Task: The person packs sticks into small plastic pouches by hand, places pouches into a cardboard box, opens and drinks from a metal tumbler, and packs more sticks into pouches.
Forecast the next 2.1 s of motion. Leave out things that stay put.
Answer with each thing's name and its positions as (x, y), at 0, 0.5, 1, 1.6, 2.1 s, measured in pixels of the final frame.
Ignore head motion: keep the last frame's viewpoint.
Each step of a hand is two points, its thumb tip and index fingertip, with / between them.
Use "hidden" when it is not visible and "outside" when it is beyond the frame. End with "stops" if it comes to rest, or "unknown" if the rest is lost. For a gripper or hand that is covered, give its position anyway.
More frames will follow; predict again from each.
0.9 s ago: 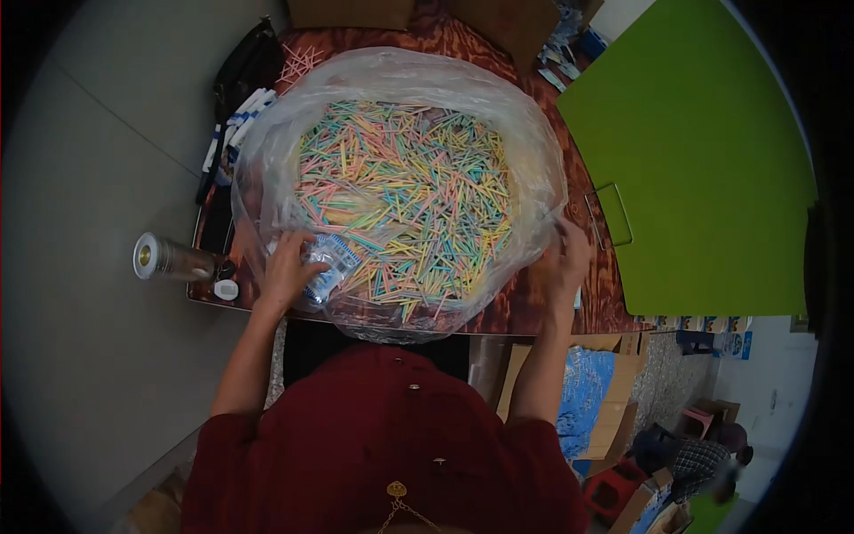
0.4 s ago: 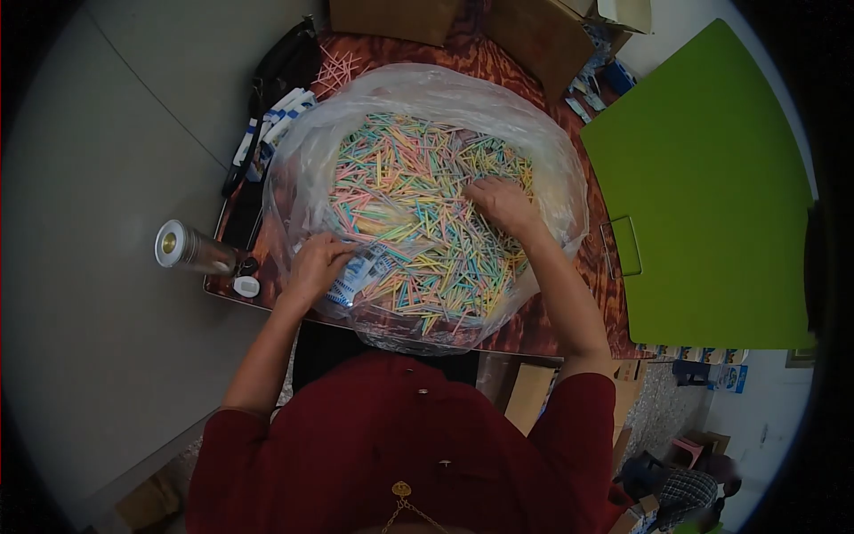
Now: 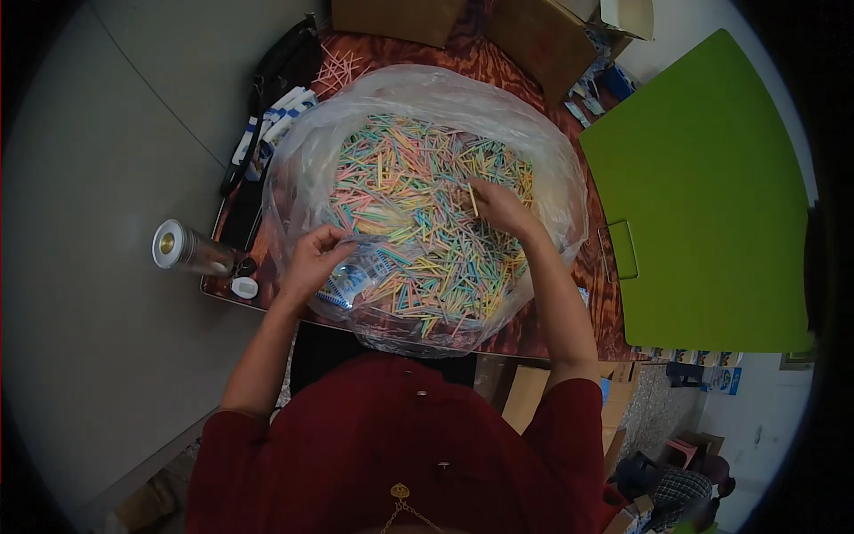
small blue-and-white printed plastic pouch: (359, 270) (390, 261) (418, 261) (421, 273) (419, 269)
small bunch of pastel sticks: (471, 200) (459, 199) (485, 213) (498, 206) (471, 202)
left hand: (350, 248)/(351, 234) (391, 250)/(399, 240) (419, 249)/(428, 242) (426, 262)/(433, 252) (427, 263)/(430, 252)
right hand: (465, 205)/(467, 197) (448, 203)/(459, 205) (494, 192)/(482, 190) (497, 201)/(490, 202) (464, 213)/(472, 209)

